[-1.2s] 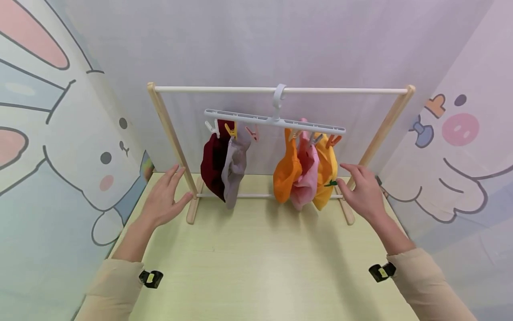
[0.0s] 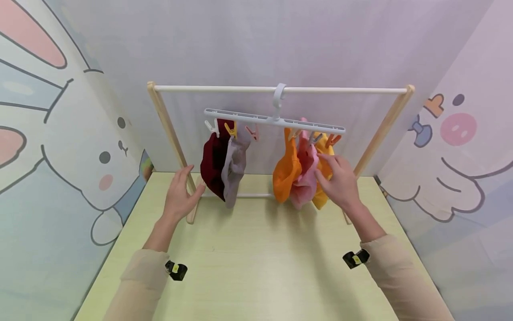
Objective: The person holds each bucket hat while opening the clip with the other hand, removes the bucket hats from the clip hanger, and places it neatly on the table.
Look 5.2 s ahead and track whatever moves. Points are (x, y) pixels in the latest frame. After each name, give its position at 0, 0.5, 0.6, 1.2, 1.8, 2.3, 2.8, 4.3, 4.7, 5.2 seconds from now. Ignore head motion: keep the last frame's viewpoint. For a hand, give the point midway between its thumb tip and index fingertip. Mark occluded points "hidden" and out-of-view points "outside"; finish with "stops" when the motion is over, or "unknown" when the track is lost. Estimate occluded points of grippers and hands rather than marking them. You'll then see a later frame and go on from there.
maroon bucket hat: (212, 164) (212, 164) (212, 164) (212, 164) (212, 164) (214, 164) (215, 166) (216, 180) (216, 184) (220, 189)
left hand: (195, 176) (200, 176) (200, 175) (205, 170) (207, 165) (209, 161) (208, 165) (208, 184) (210, 188) (215, 194)
right hand: (319, 164) (304, 160) (302, 159) (286, 153) (270, 147) (258, 145) (248, 147) (220, 149) (217, 149) (213, 153)

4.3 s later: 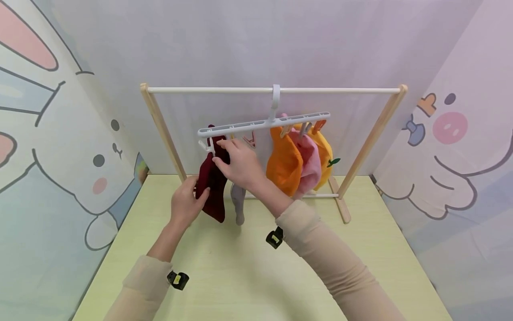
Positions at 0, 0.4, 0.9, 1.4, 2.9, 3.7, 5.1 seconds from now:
maroon bucket hat: (212, 181) (212, 185) (216, 190) (220, 196) (219, 202) (220, 206) (213, 218)
left hand: (203, 185) (206, 189) (211, 196) (215, 202) (213, 202) (213, 203) (203, 210)

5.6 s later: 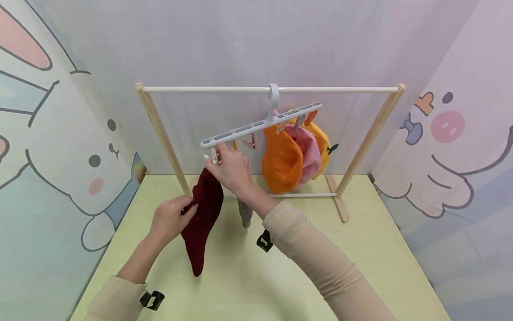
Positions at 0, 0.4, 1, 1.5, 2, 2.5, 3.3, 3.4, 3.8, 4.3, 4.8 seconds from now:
maroon bucket hat: (202, 219) (192, 222) (173, 230) (158, 239) (145, 242) (135, 237) (131, 232) (132, 231) (137, 228) (142, 222) (136, 222)
left hand: (191, 210) (179, 214) (161, 220) (144, 227) (132, 226) (123, 222) (122, 217) (124, 218) (129, 220) (138, 223) (145, 228)

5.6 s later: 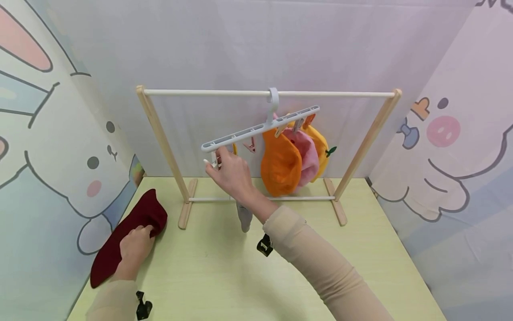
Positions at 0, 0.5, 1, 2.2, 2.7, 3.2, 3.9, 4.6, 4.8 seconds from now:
left hand: (148, 238) (153, 240) (156, 243) (155, 244) (155, 244) (155, 245) (158, 237) (176, 219) (183, 215)
right hand: (210, 162) (210, 162) (208, 161) (199, 150) (197, 147) (201, 146) (203, 145) (214, 142) (218, 143)

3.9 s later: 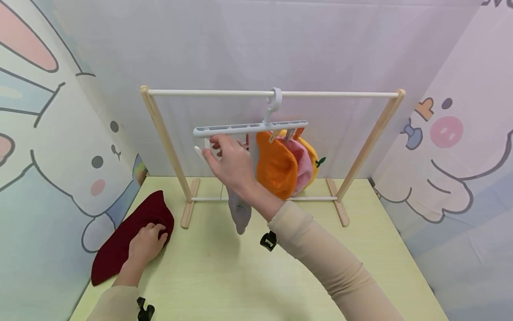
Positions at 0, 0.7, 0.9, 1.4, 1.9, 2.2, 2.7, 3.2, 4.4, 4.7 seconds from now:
gray bucket hat: (240, 208) (240, 208) (240, 208) (240, 208) (240, 208) (240, 208) (240, 208) (245, 196) stops
left hand: (161, 236) (178, 218) (185, 215) (201, 208) (216, 201) (226, 198) (241, 195) (251, 193) (240, 194) (237, 196)
right hand: (205, 145) (216, 142) (220, 143) (228, 144) (234, 144) (237, 145) (239, 146) (242, 149) (238, 152) (235, 152)

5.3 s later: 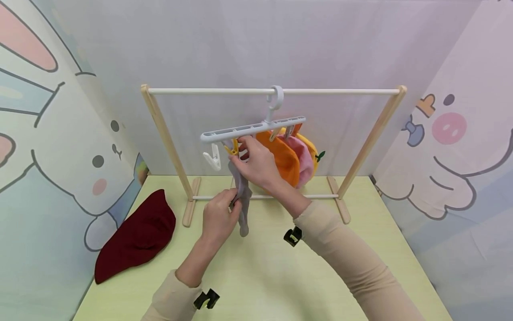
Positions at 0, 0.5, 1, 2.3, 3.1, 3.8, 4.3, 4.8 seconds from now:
gray bucket hat: (242, 194) (245, 196) (245, 197) (242, 220) (226, 226) (211, 229) (201, 230) (192, 229)
left hand: (237, 199) (241, 203) (242, 203) (237, 211) (223, 216) (208, 218) (198, 218) (189, 217)

